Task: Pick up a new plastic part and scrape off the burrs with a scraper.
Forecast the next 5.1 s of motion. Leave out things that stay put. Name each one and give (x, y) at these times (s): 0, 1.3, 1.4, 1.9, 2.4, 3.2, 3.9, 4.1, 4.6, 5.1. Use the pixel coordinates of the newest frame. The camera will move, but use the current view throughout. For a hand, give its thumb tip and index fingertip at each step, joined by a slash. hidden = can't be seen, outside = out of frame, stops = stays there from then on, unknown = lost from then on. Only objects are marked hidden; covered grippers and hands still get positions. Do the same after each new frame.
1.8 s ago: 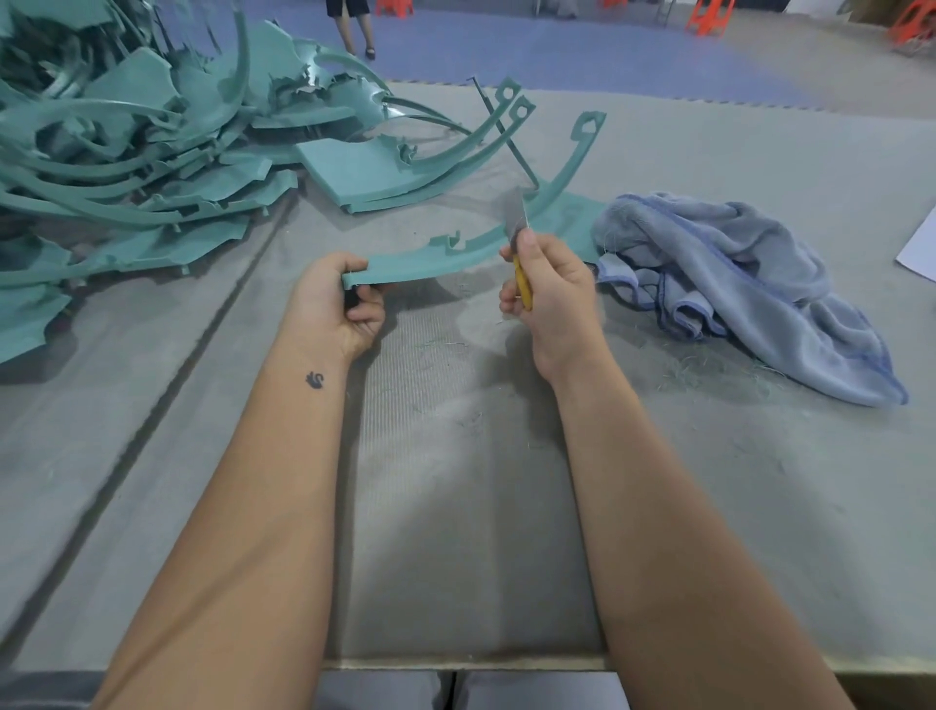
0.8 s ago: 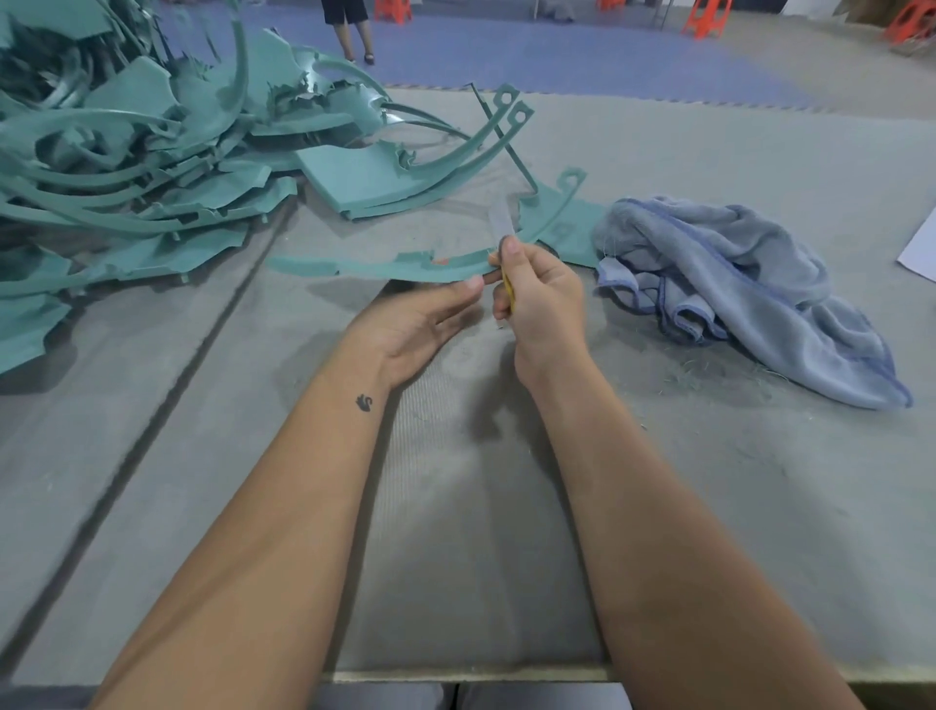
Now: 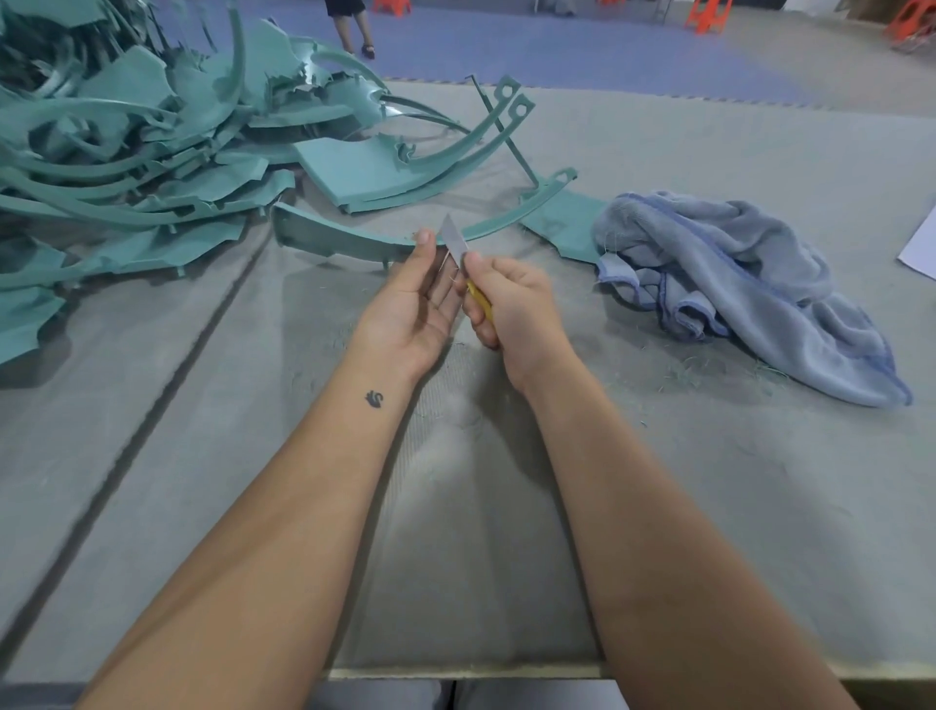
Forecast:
teal plastic part with curved arm: (373, 246) (367, 244) (365, 246) (344, 242) (353, 244) (343, 243) (344, 242) (339, 240) (346, 248) (364, 248)
yellow-handled scraper: (465, 271) (463, 270) (478, 262) (506, 259) (470, 272) (510, 254) (474, 269) (526, 250) (528, 253) (511, 257)
left hand: (435, 234)/(452, 235) (427, 234)/(448, 236) (430, 238)/(448, 240) (407, 235)/(417, 244) (420, 238)/(433, 244) (410, 240)/(423, 247) (409, 241)/(421, 250) (401, 240)/(419, 249) (408, 249)/(413, 241) (423, 253)/(428, 248)
right hand: (468, 257)/(462, 287) (471, 258)/(467, 289) (485, 251)/(478, 281) (504, 243)/(494, 269) (479, 257)/(476, 291) (513, 234)/(500, 264) (477, 256)/(476, 291) (523, 241)/(516, 270) (528, 235)/(516, 260) (514, 241)/(500, 275)

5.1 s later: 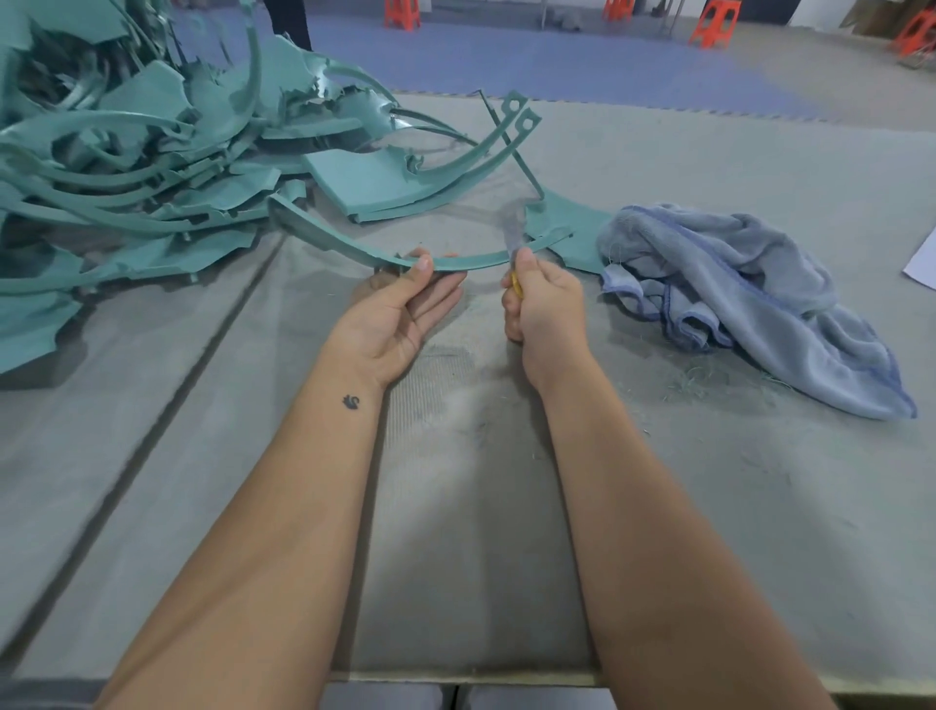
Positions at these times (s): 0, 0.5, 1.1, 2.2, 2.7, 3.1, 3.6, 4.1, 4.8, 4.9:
teal plastic part with curved arm: (373, 256) (357, 253) (357, 258) (430, 234) (419, 212) (432, 256) (450, 250) (451, 253) (448, 256) (446, 258)
yellow-handled scraper: (516, 266) (431, 280) (480, 268) (513, 238) (509, 230) (519, 238) (503, 265) (474, 291) (470, 300) (515, 264)
left hand: (430, 262)/(435, 257) (420, 258)/(439, 267) (418, 261)/(423, 256) (400, 251)/(420, 241) (391, 227)/(413, 199) (454, 292)/(419, 246) (444, 298)/(431, 247) (453, 310)/(439, 254) (448, 311)/(428, 253) (446, 309)/(424, 252)
right hand: (519, 251)/(505, 284) (436, 263)/(426, 304) (485, 254)/(470, 280) (527, 242)/(516, 247) (504, 230)/(492, 236) (534, 231)/(511, 258) (517, 255)/(515, 292) (477, 271)/(477, 304) (475, 274)/(486, 312) (514, 246)/(504, 281)

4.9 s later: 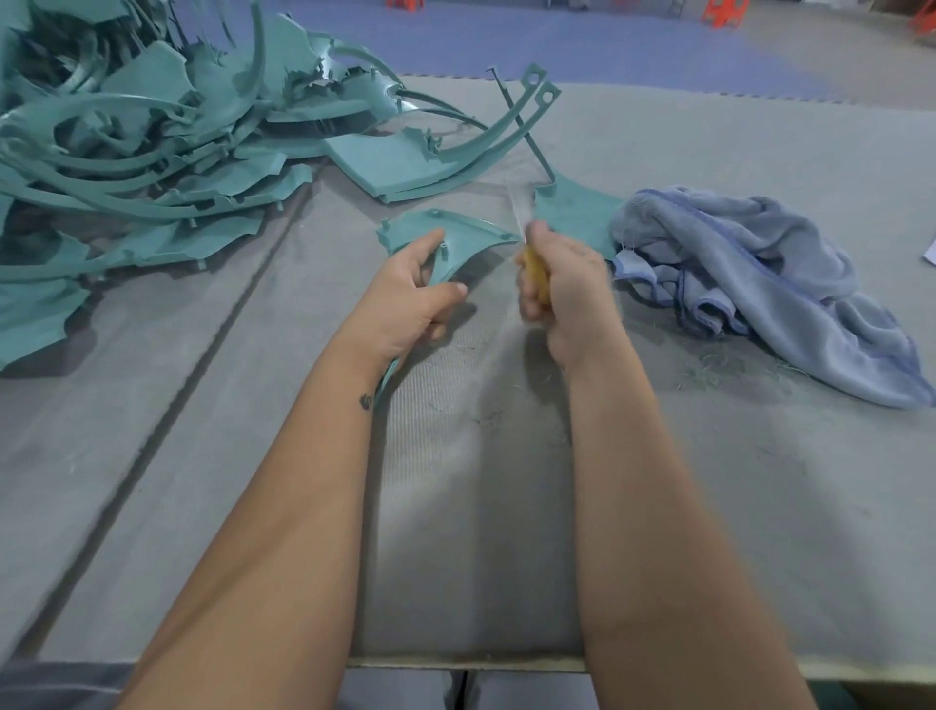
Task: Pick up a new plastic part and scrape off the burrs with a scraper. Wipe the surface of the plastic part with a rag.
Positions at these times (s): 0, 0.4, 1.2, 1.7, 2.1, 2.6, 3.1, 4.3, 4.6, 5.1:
teal plastic part with curved arm: (456, 243) (442, 245) (442, 241) (443, 242) (425, 225) (440, 212) (457, 202) (457, 215) (458, 210) (471, 178)
yellow-handled scraper: (528, 249) (524, 310) stops
blue-grey rag: (756, 283) (756, 283) (773, 287) (722, 296) (718, 295) (709, 289) (635, 297) (651, 304) (651, 307) (627, 296)
left hand: (457, 295)/(434, 237) (454, 289)/(418, 231) (459, 285)/(424, 230) (459, 284)/(423, 230) (423, 250)/(409, 270) (404, 273)/(420, 261) (427, 285)/(434, 284) (424, 265)/(438, 280) (425, 264)/(439, 277) (416, 231)/(443, 284)
right hand: (526, 230)/(517, 266) (565, 249)/(558, 259) (670, 222)/(668, 242) (651, 208)/(628, 222) (644, 212)/(614, 238) (612, 182)/(608, 215) (434, 257)/(436, 283) (471, 248)/(485, 214) (470, 232)/(493, 281) (435, 248)/(422, 250)

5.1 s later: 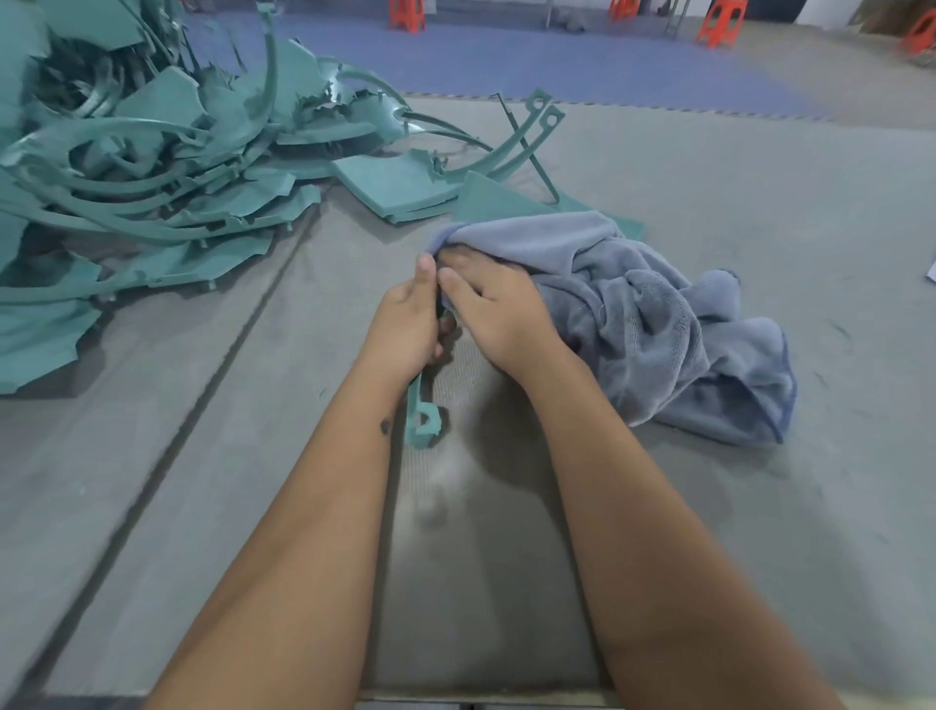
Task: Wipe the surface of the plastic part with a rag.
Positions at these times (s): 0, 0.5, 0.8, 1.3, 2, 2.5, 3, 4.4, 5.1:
teal plastic part with curved arm: (480, 202) (471, 236) (486, 200) (455, 250) (484, 242) (481, 250) (482, 247) (374, 143) (312, 264)
blue-grey rag: (636, 319) (655, 317) (639, 321) (649, 317) (666, 316) (678, 326) (679, 327) (645, 329) (689, 328)
left hand: (424, 253)/(451, 306) (442, 273)/(457, 295) (445, 281)/(444, 299) (455, 280)/(463, 291) (464, 284)/(477, 287) (455, 283)/(465, 296) (453, 283)/(460, 298) (409, 253)/(403, 212) (299, 258)/(351, 262)
right hand: (443, 270)/(430, 271) (486, 250)/(503, 204) (459, 261)/(443, 241) (463, 256)/(473, 204) (508, 222)/(546, 188) (525, 249)/(518, 259) (520, 264)/(541, 229) (454, 333)/(431, 295) (603, 238)/(560, 230)

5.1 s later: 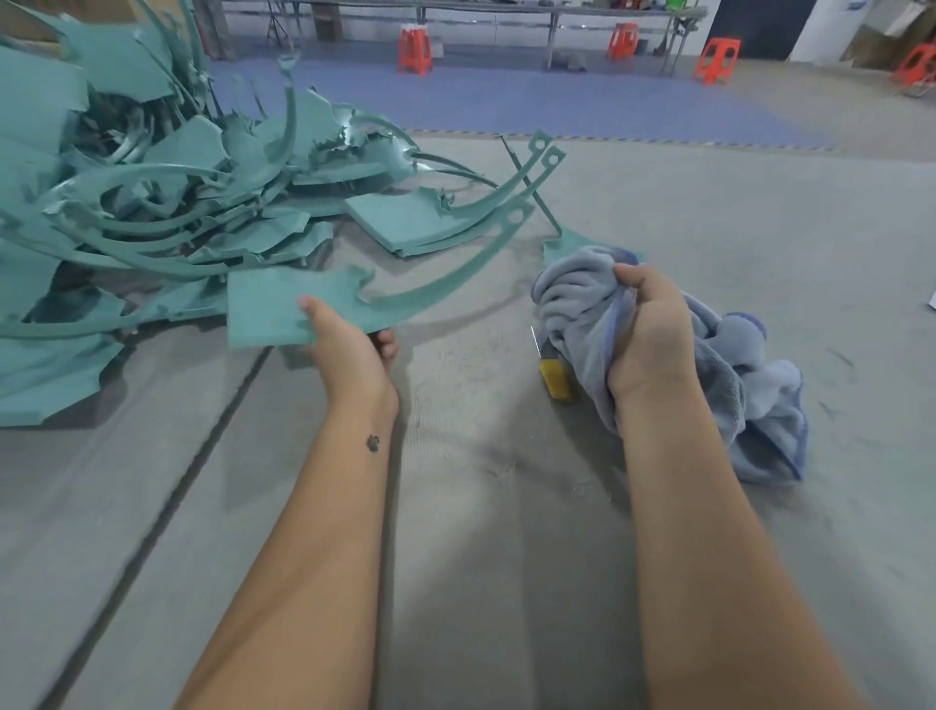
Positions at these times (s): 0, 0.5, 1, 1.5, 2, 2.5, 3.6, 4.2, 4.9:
teal plastic part with curved arm: (325, 299) (367, 290) (396, 286) (378, 291) (392, 277) (389, 283) (423, 288) (461, 308) (448, 267)
blue-grey rag: (690, 359) (635, 360) (640, 359) (670, 363) (626, 359) (638, 359) (639, 355) (645, 359) (616, 354)
left hand: (312, 293)/(361, 296) (411, 293)/(432, 282) (452, 286)/(477, 289) (430, 316)/(444, 302) (455, 292)/(475, 272) (444, 291)/(447, 283) (506, 317)/(510, 301) (401, 292)/(417, 280) (407, 291)/(411, 281)
right hand: (604, 272)/(562, 264) (468, 321)/(455, 287) (490, 289)/(477, 301) (592, 274)/(580, 280) (484, 312)/(464, 321) (515, 288)/(511, 285) (527, 292)/(518, 286) (556, 290)/(551, 287) (482, 302)/(477, 312)

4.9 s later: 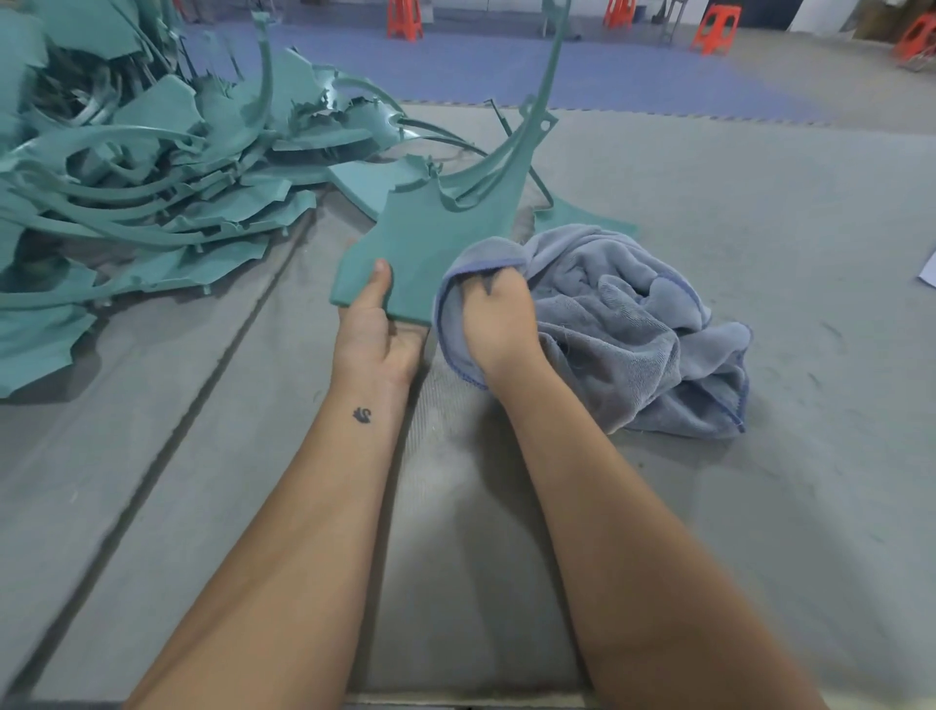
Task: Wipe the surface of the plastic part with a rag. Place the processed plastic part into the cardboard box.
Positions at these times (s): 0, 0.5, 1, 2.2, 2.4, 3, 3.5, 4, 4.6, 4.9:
teal plastic part with curved arm: (436, 237) (451, 303) (414, 250) (403, 277) (388, 243) (386, 292) (468, 251) outside outside outside
blue-grey rag: (607, 325) (644, 326) (617, 324) (604, 315) (580, 320) (601, 328) (664, 369) stops
left hand: (393, 262)/(398, 252) (430, 270)/(439, 265) (380, 248)/(394, 243) (390, 268)/(424, 254) (358, 254)/(417, 252) (308, 250)/(399, 243) (441, 240)/(458, 231) (928, 379)/outside outside outside
right hand: (471, 273)/(466, 283) (520, 252)/(519, 295) (442, 276)/(466, 252) (425, 286)/(440, 236) (387, 320)/(371, 289) (431, 297)/(435, 255) (518, 297)/(508, 271) outside outside outside

